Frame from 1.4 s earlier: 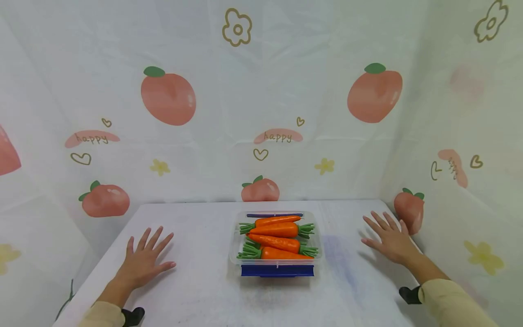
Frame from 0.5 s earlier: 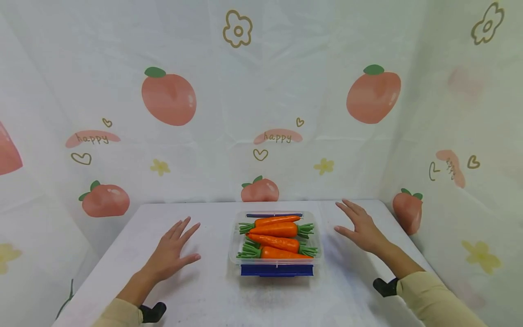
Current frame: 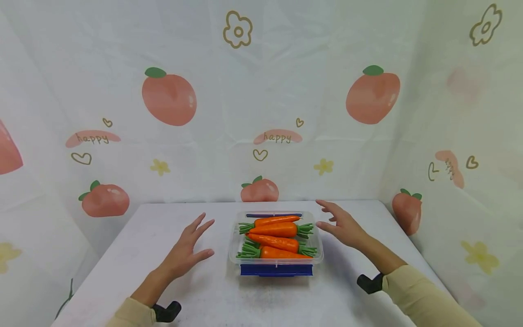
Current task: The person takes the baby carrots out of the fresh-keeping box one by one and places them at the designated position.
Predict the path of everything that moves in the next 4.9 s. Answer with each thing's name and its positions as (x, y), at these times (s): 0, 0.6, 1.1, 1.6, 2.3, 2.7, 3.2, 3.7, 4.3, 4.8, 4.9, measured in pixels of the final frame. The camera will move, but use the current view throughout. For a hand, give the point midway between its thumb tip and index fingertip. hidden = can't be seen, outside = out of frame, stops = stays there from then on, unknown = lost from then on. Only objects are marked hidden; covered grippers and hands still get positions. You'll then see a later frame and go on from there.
orange carrot with green top: (278, 231) (278, 231) (278, 231) (278, 231) (278, 230) (277, 224) (281, 209) (297, 190) (320, 190) (326, 204) (327, 207)
left hand: (210, 238) (229, 233) (234, 236) stops
right hand: (314, 214) (289, 219) (283, 226) (283, 229) (282, 232) (281, 226) (287, 213) (302, 194) (324, 196) (330, 209) (330, 212)

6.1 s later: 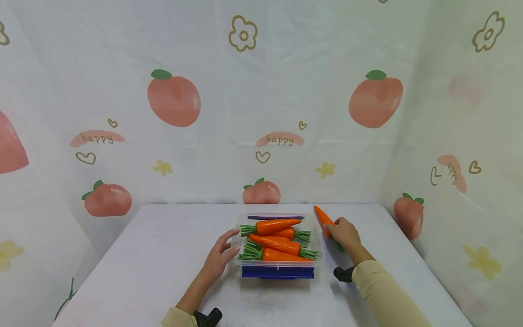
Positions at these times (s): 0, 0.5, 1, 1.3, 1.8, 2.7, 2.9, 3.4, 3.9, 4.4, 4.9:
orange carrot with green top: (281, 244) (281, 244) (281, 244) (281, 244) (281, 244) (281, 244) (281, 244) (280, 245) (280, 245) (279, 234) (279, 215)
right hand: (331, 229) (332, 218) (324, 202) (315, 199) (297, 208) (277, 240) (278, 242) (279, 248) (279, 248) (279, 234) (281, 217)

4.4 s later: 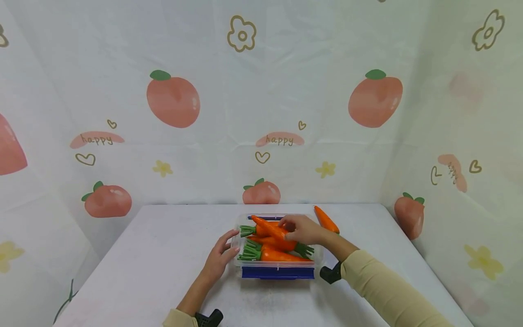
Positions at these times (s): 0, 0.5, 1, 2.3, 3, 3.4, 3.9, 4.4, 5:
orange carrot with green top: (279, 234) (279, 215) (297, 194) (337, 213) (342, 226) stops
right hand: (279, 235) (281, 217) (297, 197) (339, 214) (346, 228) (344, 227) (344, 227) (340, 214) (320, 199)

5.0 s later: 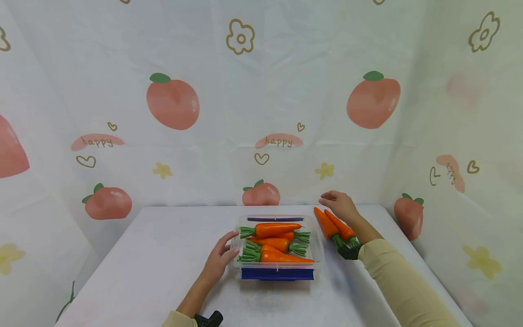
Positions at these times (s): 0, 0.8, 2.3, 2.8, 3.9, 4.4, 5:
orange carrot with green top: (273, 230) (273, 230) (272, 232) (278, 228) (307, 210) (327, 209) (342, 213)
right hand: (319, 200) (284, 213) (271, 232) (280, 227) (311, 213) (331, 213) (346, 218)

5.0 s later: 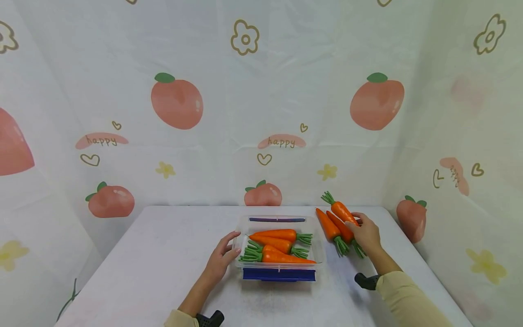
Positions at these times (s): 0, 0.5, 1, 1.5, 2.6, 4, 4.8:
orange carrot with green top: (344, 214) (353, 220) (354, 223) (352, 223) hidden (353, 224) (353, 224)
right hand: (349, 220) (359, 227) (360, 230) (359, 230) (340, 212) (280, 240) (274, 258)

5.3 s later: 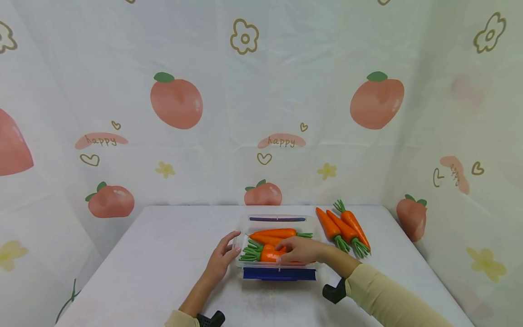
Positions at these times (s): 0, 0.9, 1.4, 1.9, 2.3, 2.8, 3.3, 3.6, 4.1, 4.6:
orange carrot with green top: (279, 255) (287, 239) (304, 218) (329, 210) (344, 209) (360, 214) (366, 223) (368, 226) stops
right hand: (273, 260) (284, 239) (302, 218) (326, 209) (344, 208) (362, 216) (370, 227) (371, 229) stops

